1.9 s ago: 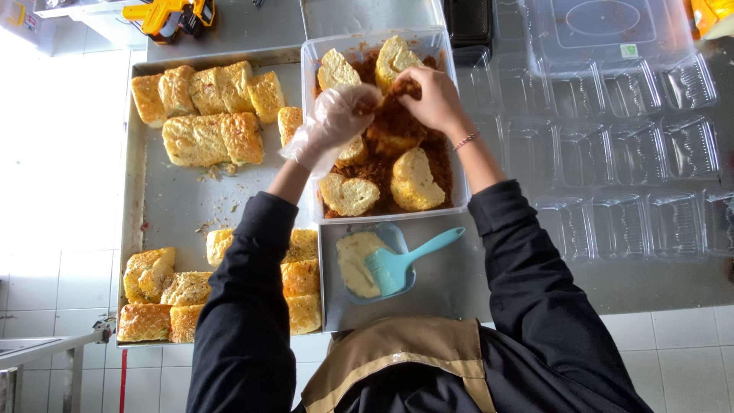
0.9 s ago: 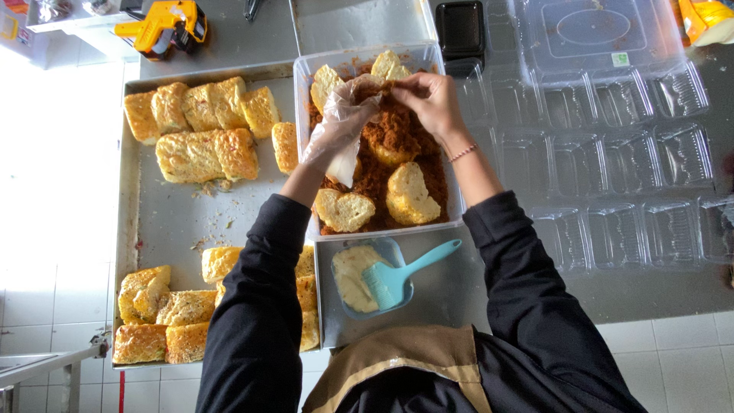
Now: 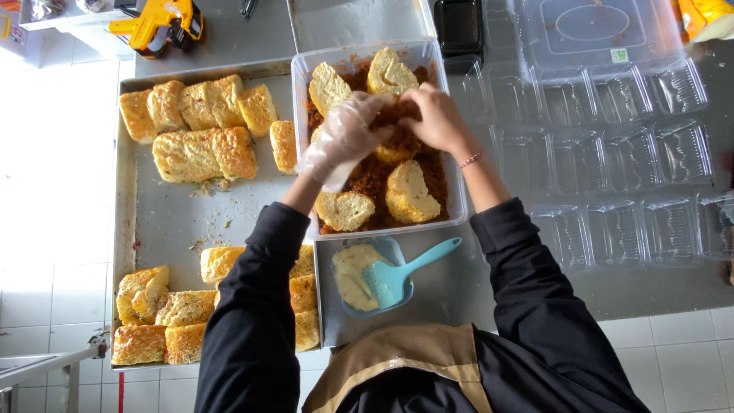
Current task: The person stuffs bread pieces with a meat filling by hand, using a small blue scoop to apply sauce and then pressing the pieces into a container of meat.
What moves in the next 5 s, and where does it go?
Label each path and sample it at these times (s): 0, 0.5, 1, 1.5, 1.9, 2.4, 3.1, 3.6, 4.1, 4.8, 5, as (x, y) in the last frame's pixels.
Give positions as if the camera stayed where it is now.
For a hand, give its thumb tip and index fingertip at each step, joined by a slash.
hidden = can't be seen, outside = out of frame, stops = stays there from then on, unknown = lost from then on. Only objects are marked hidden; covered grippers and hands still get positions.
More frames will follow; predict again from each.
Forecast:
left hand: (389, 132)/(394, 106) (374, 118)/(371, 115) (375, 123)/(386, 110) (371, 116)/(380, 107) (385, 147)/(392, 144) (408, 158)/(413, 154) (399, 172)/(405, 157) (375, 156)/(374, 157) (336, 159)/(338, 150) (356, 188)/(345, 155) (344, 175)/(348, 160)
right hand: (404, 120)/(401, 109) (388, 151)/(400, 130) (387, 114)/(394, 107) (400, 93)/(402, 98) (413, 154)/(414, 139) (416, 159)/(412, 148) (417, 161)/(420, 152) (434, 148)/(438, 131) (439, 128)/(442, 129) (346, 169)/(351, 158) (354, 171)/(350, 164)

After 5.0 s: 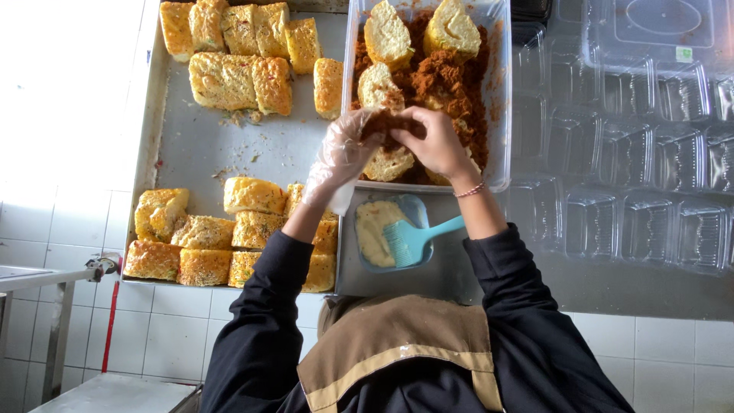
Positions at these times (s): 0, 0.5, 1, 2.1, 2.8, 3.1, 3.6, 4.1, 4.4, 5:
left hand: (383, 133)/(390, 118) (386, 139)/(390, 123) (384, 149)/(380, 129) (374, 146)/(380, 140) (371, 152)/(371, 128) (364, 162)/(364, 153) (394, 171)/(379, 159) (395, 160)/(388, 158) (386, 158)/(388, 144) (386, 154)/(395, 140)
right hand: (394, 131)/(390, 123) (404, 134)/(400, 124) (399, 138)/(400, 131) (385, 153)/(384, 141) (392, 151)/(390, 139) (395, 153)/(400, 141) (401, 152)/(402, 147) (394, 155)/(398, 149) (395, 156)/(394, 146) (400, 151)/(400, 143)

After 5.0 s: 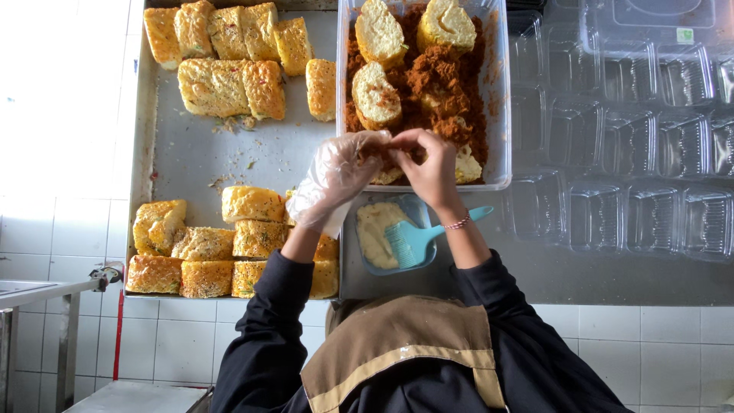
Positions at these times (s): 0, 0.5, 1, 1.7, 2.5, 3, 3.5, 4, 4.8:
left hand: (381, 155)/(388, 141) (365, 162)/(359, 158) (355, 153)/(366, 142) (353, 145)/(349, 142) (360, 124)/(356, 134) (363, 148)/(358, 139) (385, 161)/(395, 129) (390, 149)/(395, 128) (385, 142)/(392, 136)
right hand: (395, 151)/(395, 142) (386, 159)/(386, 151) (384, 159)/(387, 152) (488, 99)/(485, 92) (480, 119)/(489, 104) (428, 142)/(407, 128) (415, 160)/(404, 136) (400, 153)/(398, 132) (401, 140)/(394, 134)

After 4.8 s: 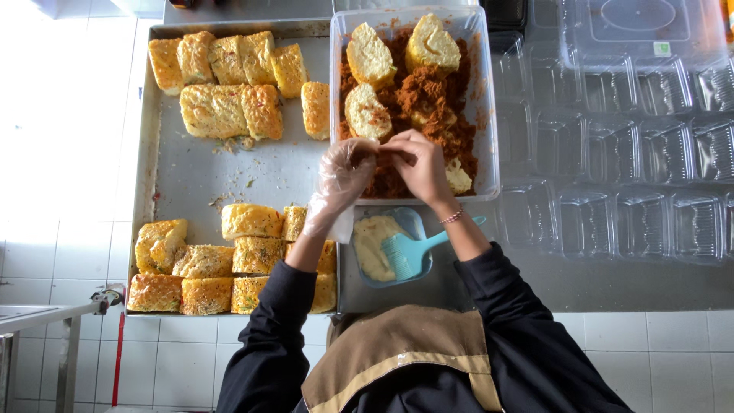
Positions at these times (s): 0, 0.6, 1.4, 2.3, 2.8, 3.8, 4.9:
left hand: (373, 155)/(380, 148) (374, 166)/(381, 147) (379, 174)/(377, 166) (355, 153)/(355, 155) (348, 164)/(348, 153) (368, 172)/(367, 177) (388, 171)/(387, 158)
right hand: (390, 153)/(382, 147) (396, 154)/(394, 144) (393, 174)/(388, 160) (387, 182)/(393, 172) (359, 163)/(363, 153) (392, 184)/(389, 182) (424, 156)/(415, 148)

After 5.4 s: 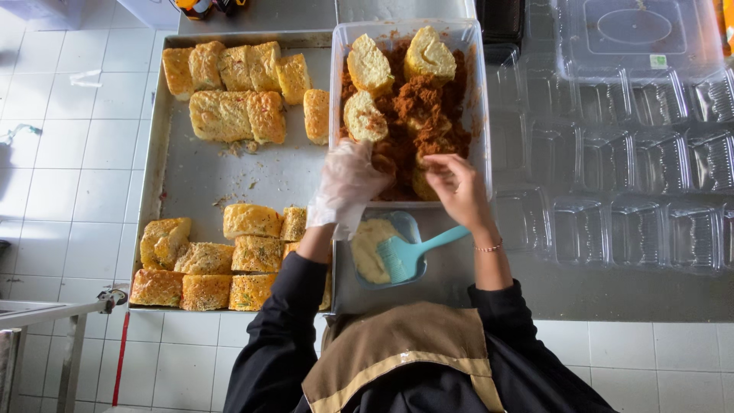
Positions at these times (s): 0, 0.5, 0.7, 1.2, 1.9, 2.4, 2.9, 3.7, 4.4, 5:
cut piece of bread roll: (376, 174) (381, 139) (391, 137) (375, 149) (356, 136) (362, 138) (376, 141) (368, 142) (366, 142) (340, 130)
left hand: (381, 174)/(369, 161) (383, 155)/(381, 137) (389, 162)/(389, 135) (370, 145)/(380, 135) (332, 130)/(343, 114) (341, 133)/(340, 120) (364, 129)/(368, 124) (346, 136)/(377, 128) (367, 139)/(374, 129) (315, 138)/(316, 119)
right hand: (428, 171)/(424, 158) (397, 158)/(435, 134) (400, 156)/(458, 104) (390, 169)/(403, 102) (395, 184)/(392, 175) (400, 136)/(400, 134) (389, 126)/(385, 112) (365, 128)/(368, 121) (378, 146)/(379, 141) (384, 172)/(370, 163)

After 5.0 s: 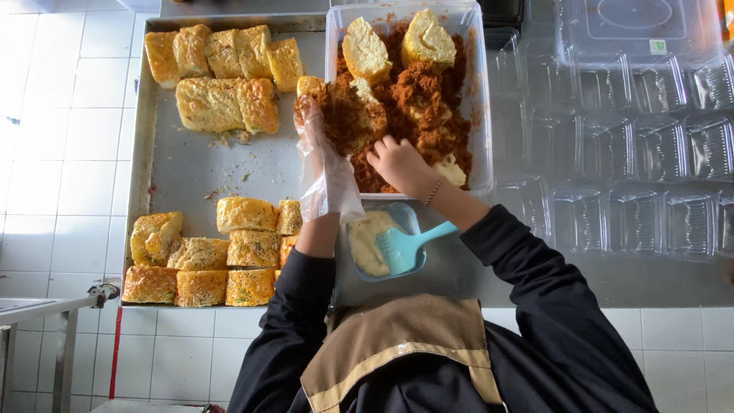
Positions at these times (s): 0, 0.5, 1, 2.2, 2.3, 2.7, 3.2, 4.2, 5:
cut piece of bread roll: (342, 119) (345, 119) (365, 120) (376, 124) (373, 119) (372, 116) (370, 116) (375, 121) (365, 120)
left hand: (316, 127)/(317, 107) (307, 122)/(312, 100) (358, 119)/(358, 102) (361, 124)/(363, 105) (379, 119)/(383, 103) (379, 113)/(384, 100) (354, 121)/(354, 101) (362, 120)/(385, 113) (357, 141)/(360, 130)
right hand: (386, 163)/(373, 154) (373, 194)/(350, 167) (378, 112)/(382, 84) (398, 133)/(396, 124) (398, 138)/(400, 132) (402, 144)/(401, 133) (390, 147)/(400, 140) (388, 110)/(381, 107) (385, 201)/(397, 191)

